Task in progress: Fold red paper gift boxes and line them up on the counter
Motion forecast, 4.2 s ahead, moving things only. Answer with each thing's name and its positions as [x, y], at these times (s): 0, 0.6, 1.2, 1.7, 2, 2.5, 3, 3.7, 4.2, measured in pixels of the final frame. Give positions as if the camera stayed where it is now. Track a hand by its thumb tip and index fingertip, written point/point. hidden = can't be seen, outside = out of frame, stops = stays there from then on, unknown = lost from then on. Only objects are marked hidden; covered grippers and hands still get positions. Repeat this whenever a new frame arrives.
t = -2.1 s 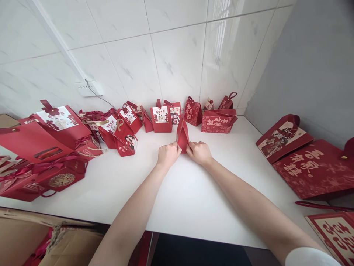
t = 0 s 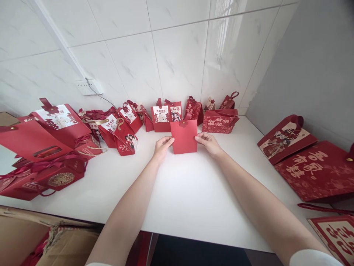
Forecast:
left hand: [174, 139]/[174, 138] [182, 143]/[180, 143] [181, 142]/[180, 142] [181, 142]/[180, 142] [180, 142]/[179, 141] [175, 141]/[173, 141] [176, 140]/[179, 143] [181, 148]/[178, 134] [181, 147]/[181, 140]
right hand: [196, 137]/[196, 137] [193, 135]/[189, 123] [190, 136]/[187, 124] [193, 137]/[187, 123] [192, 137]/[190, 123] [191, 145]/[188, 135] [198, 135]/[191, 133] [188, 145]/[191, 133] [186, 145]/[186, 140]

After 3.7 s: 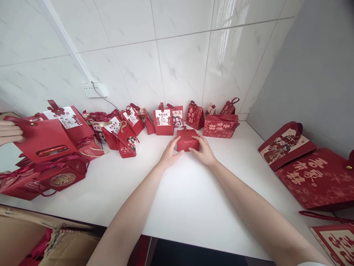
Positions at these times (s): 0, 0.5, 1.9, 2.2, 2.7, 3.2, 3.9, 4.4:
left hand: [183, 151]/[180, 137] [183, 150]/[182, 143] [183, 154]/[181, 144] [178, 147]/[179, 141] [176, 146]/[179, 143] [174, 144]/[176, 142] [172, 144]/[173, 144] [179, 147]/[178, 142]
right hand: [189, 148]/[193, 137] [188, 149]/[188, 144] [183, 152]/[190, 135] [192, 144]/[197, 132] [192, 144]/[195, 135] [192, 145]/[194, 142] [190, 147]/[193, 145] unknown

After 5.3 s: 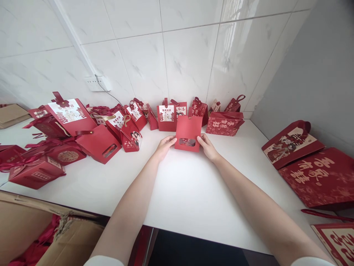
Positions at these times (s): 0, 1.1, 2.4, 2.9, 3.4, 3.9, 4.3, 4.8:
plain red gift box with window: [188, 134] [191, 142] [185, 132] [185, 137] stops
left hand: [176, 139]/[178, 137] [179, 140]/[182, 135] [179, 137]/[185, 134] [184, 142]/[184, 134] stops
right hand: [198, 136]/[198, 139] [206, 134]/[202, 137] [187, 149]/[182, 141] [191, 145]/[198, 129] [191, 144]/[194, 131] stops

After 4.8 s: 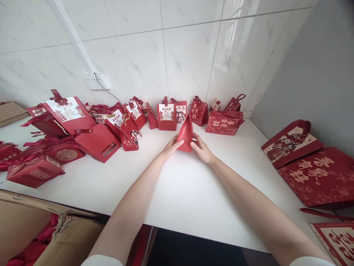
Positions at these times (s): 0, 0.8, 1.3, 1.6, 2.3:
plain red gift box with window: [185, 135] [186, 135] [183, 142] [179, 146] [170, 163]
left hand: [184, 141]/[185, 134] [178, 139]/[178, 134] [170, 146]/[173, 143] [167, 151]/[166, 147] [156, 133]/[157, 131]
right hand: [191, 143]/[192, 132] [199, 137]/[196, 131] [203, 135]/[196, 134] [204, 141]/[195, 142] [200, 146]/[190, 149]

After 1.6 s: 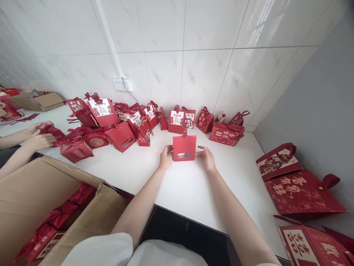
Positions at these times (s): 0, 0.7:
plain red gift box with window: [184, 148] [176, 159]
left hand: [174, 150]/[174, 146] [169, 137]/[169, 134]
right hand: [205, 147]/[198, 146] [201, 151]/[193, 151]

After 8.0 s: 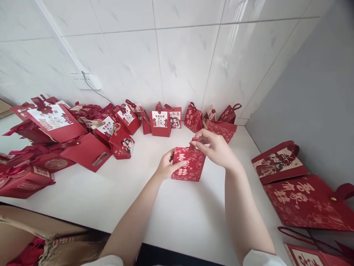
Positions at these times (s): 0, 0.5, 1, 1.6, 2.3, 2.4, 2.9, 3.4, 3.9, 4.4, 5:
red floral gift box with gold characters: [188, 163] [182, 167] [184, 168] [184, 168] [183, 167] [183, 167] [175, 165] [169, 164] [172, 167] stops
left hand: [186, 162]/[183, 153] [178, 157]/[180, 154] [180, 160]/[181, 158] [182, 158]/[181, 158] [182, 159]/[180, 155] [182, 159]/[181, 155] [169, 152]/[172, 154] [161, 145]/[161, 154] [167, 149]/[167, 158] stops
right hand: [195, 142]/[195, 143] [191, 154]/[185, 157] [190, 155]/[189, 161] [190, 159]/[190, 160] [189, 158]/[188, 159] [189, 158]/[188, 159] [178, 151]/[175, 149] [170, 154]/[169, 149] [169, 156]/[170, 153] stops

